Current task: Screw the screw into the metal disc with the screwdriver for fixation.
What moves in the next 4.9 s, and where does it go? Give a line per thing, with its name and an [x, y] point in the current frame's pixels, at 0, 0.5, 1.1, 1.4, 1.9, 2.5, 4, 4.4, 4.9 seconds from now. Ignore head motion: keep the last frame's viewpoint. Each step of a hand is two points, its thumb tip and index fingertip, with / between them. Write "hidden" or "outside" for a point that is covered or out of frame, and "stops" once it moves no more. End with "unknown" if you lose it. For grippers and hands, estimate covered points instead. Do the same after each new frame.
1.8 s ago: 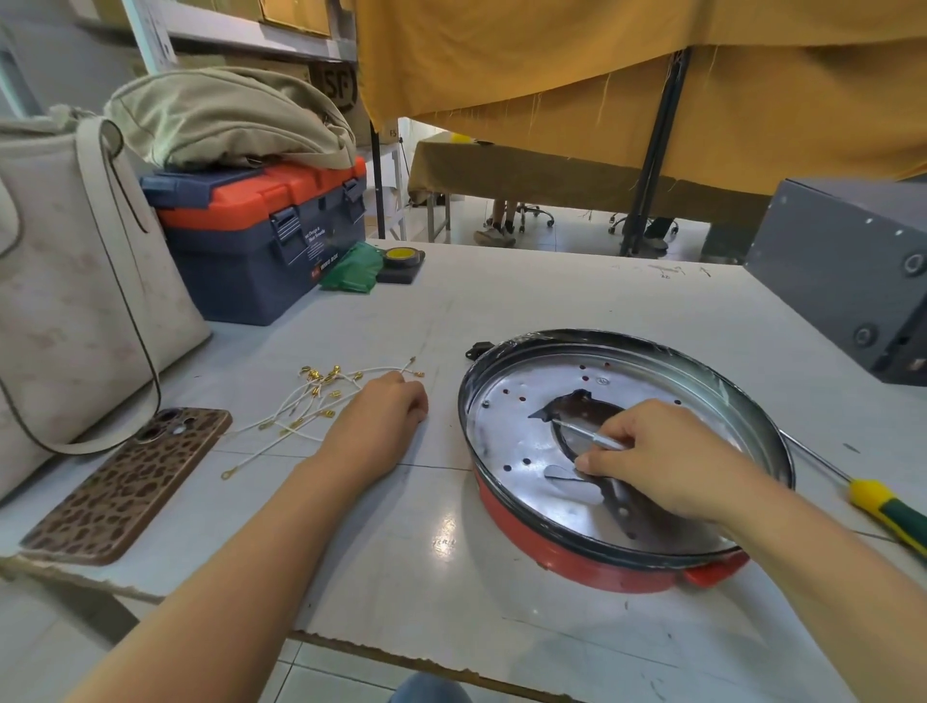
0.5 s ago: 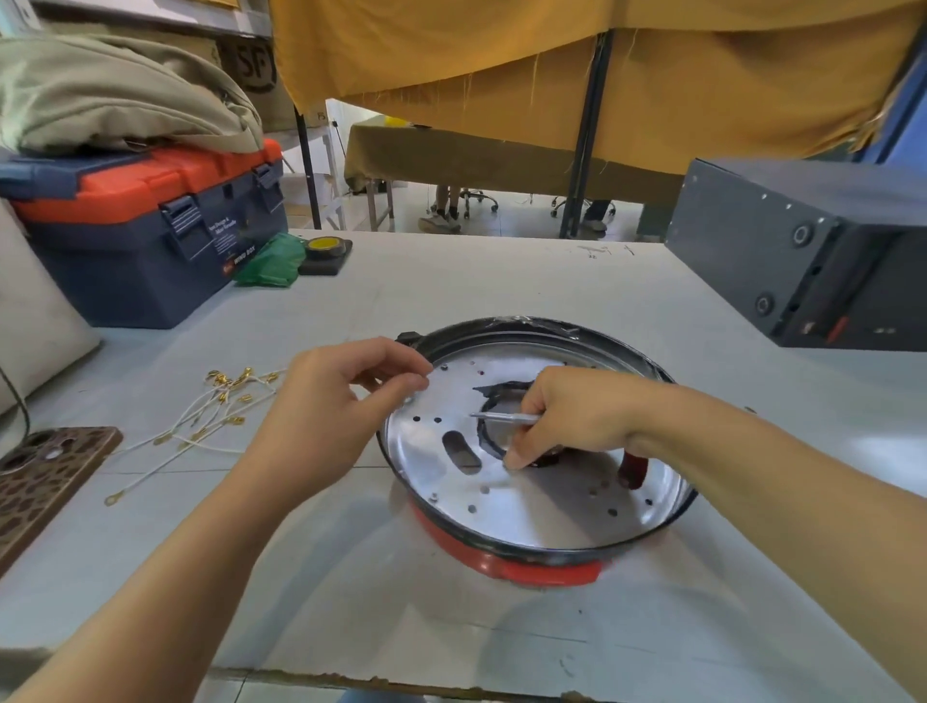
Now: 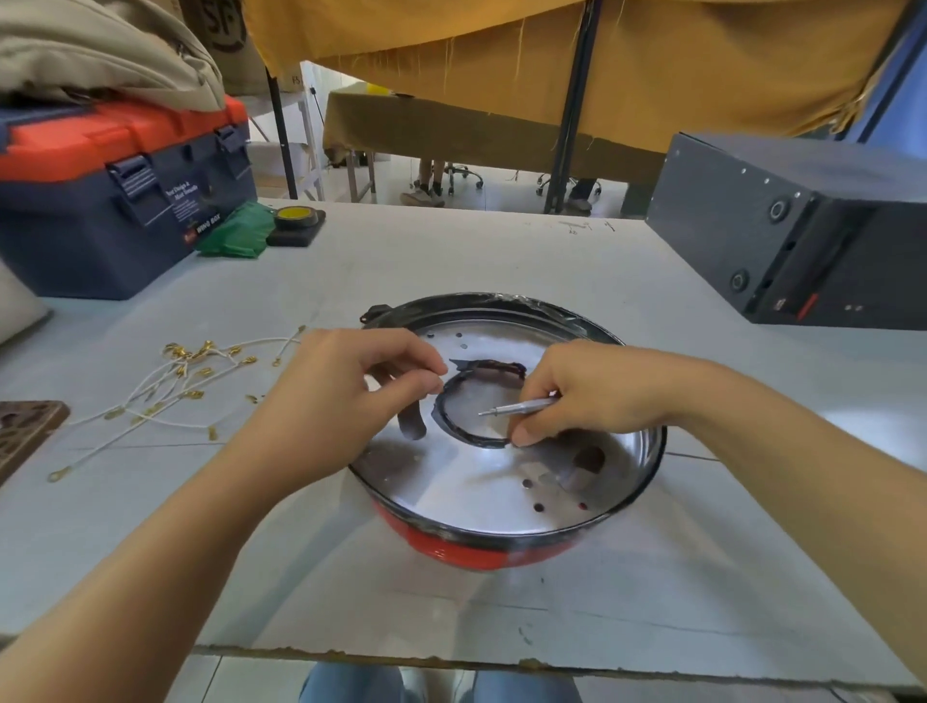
round metal disc pan with red base: [500, 417] [472, 416] [469, 417] [475, 418] [468, 419] stops
slim silver screwdriver: [530, 406] [479, 403] [494, 408] [498, 409] [503, 410] [496, 407] [499, 409] [500, 408] [510, 407]
left hand: [436, 373]/[449, 375] [438, 366]/[452, 376] [451, 390]/[457, 402] [468, 387]/[476, 391] [494, 470]/[513, 467] [519, 503]/[528, 513] [527, 526]/[533, 524] [516, 518]/[525, 526] [505, 527]/[505, 528]
right hand: [499, 435]/[531, 441] [457, 439]/[491, 440] [462, 438]/[505, 445] [461, 439]/[499, 447] [463, 432]/[491, 453] [472, 434]/[522, 445] [468, 431]/[510, 448] [473, 433]/[512, 449] [495, 424]/[528, 441]

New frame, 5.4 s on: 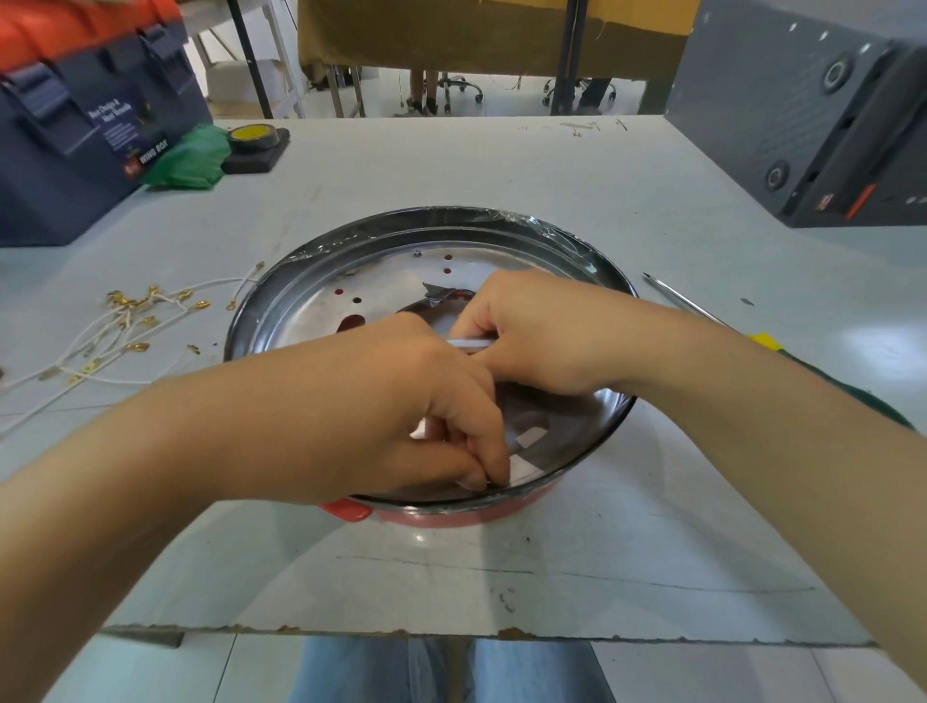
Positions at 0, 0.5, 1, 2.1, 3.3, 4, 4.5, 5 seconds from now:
slim silver screwdriver: [472, 344] [469, 344] [463, 346] [460, 348] [469, 345] [481, 266] [554, 210] [517, 345]
left hand: [491, 490]/[514, 492] [491, 479]/[508, 487] [491, 488]/[501, 496] [485, 480]/[494, 492] [494, 485]/[503, 500] [499, 483]/[506, 475] stops
right hand: [459, 379]/[522, 396] [444, 377]/[508, 391] [446, 377]/[513, 401] [433, 382]/[483, 392] [444, 378]/[505, 401] [512, 298]/[489, 300] [521, 229]/[486, 256] [486, 358]/[497, 370]

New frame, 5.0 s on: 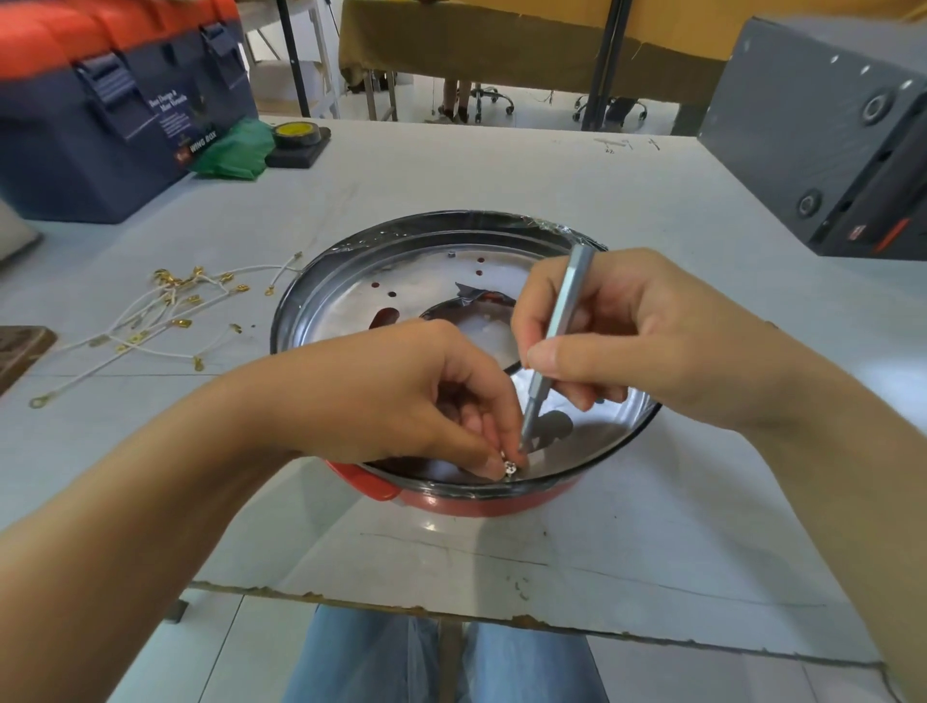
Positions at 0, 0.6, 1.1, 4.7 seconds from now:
slim silver screwdriver: [555, 342] [544, 369] [533, 374] [539, 381]
right hand: [524, 353]/[535, 364] [513, 390]/[524, 403] [514, 400]/[510, 411] [500, 439]/[526, 429]

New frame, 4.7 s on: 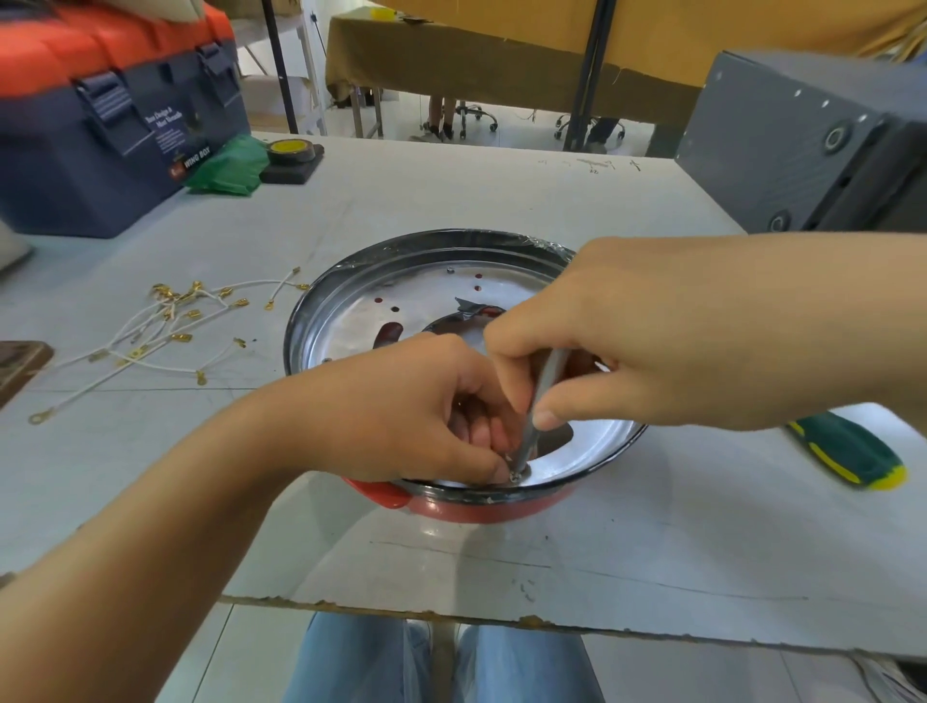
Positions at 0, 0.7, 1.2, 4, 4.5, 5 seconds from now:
slim silver screwdriver: [545, 391] [536, 402] [534, 389] [506, 400] [508, 404] [510, 408]
small silver screw: [517, 475] [515, 481] [501, 482] [501, 490] stops
left hand: [513, 471]/[529, 463] [511, 454]/[535, 463] [505, 521]/[571, 442] [489, 541]/[511, 495] [488, 535]/[541, 449] [480, 533]/[516, 487]
right hand: [509, 446]/[534, 436] [489, 422]/[544, 416] [507, 420]/[513, 414] [471, 434]/[496, 443] unknown

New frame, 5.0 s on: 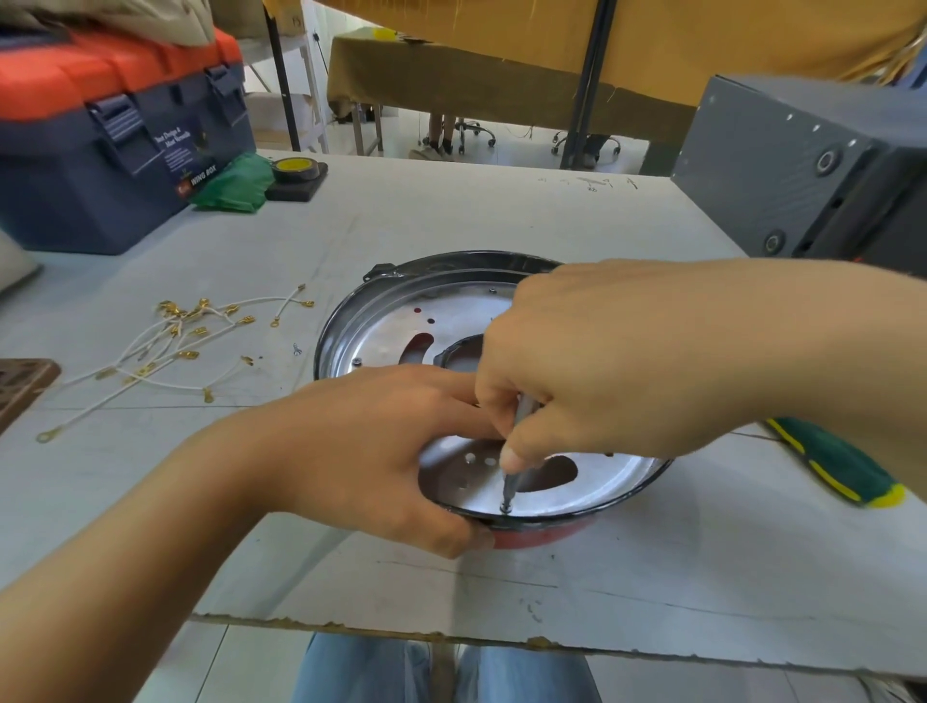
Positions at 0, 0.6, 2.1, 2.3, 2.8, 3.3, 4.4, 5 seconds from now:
round metal disc pan with red base: [492, 390] [503, 391] [506, 393] [508, 392] [478, 394] [499, 398] [483, 417] [487, 414]
slim silver screwdriver: [520, 432] [613, 276] [530, 342] [536, 343] [517, 330] [680, 261] [671, 405] [675, 408]
left hand: [489, 554]/[526, 508] [528, 542]/[543, 426] [293, 333]/[291, 325] [291, 343]/[300, 344] [302, 289]/[298, 294] [430, 283]/[435, 288] [566, 344]/[568, 355] [620, 359]/[625, 363]
right hand: [511, 511]/[518, 511] [564, 227]/[574, 275] [495, 376]/[490, 317] [496, 379]/[486, 324] [469, 339]/[464, 298] [610, 227]/[600, 236] [600, 301]/[585, 346] [606, 302]/[586, 349]

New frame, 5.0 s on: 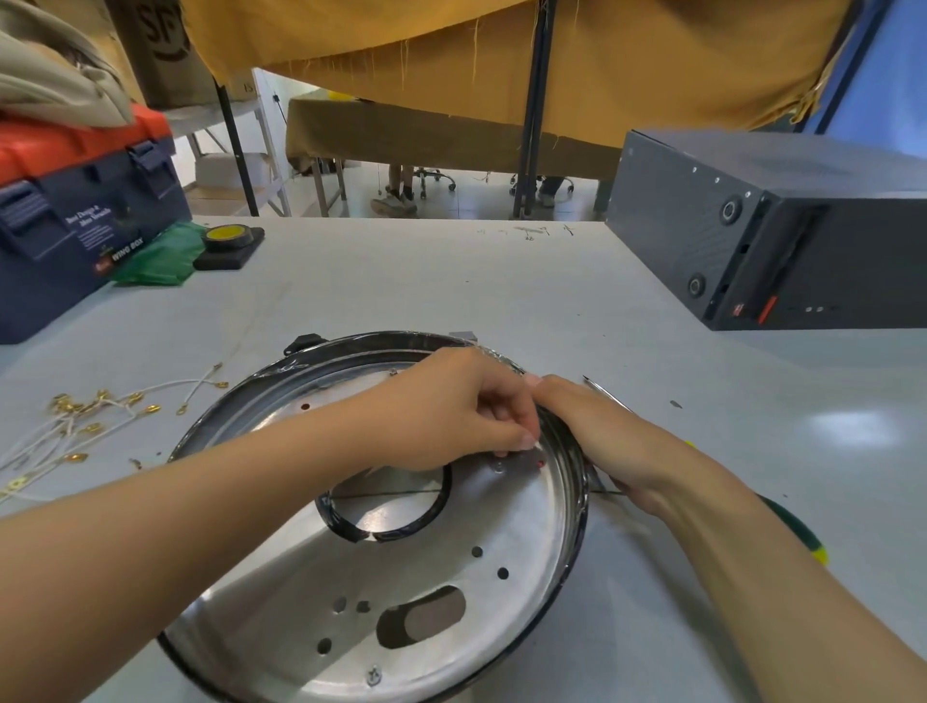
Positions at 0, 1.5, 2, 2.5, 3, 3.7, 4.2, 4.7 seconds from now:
left hand: [530, 435]/[535, 439] [540, 442]/[546, 453] [540, 446]/[545, 455] [536, 445]/[545, 454] [544, 453]/[552, 453] [531, 453]/[549, 452] [537, 460]/[554, 456] [542, 459]/[550, 459]
right hand: [517, 372]/[506, 418] [528, 374]/[512, 413] [523, 374]/[513, 423] [530, 369]/[509, 412] [532, 370]/[523, 415] [532, 370]/[514, 415] [537, 385]/[525, 418] [535, 382]/[531, 415]

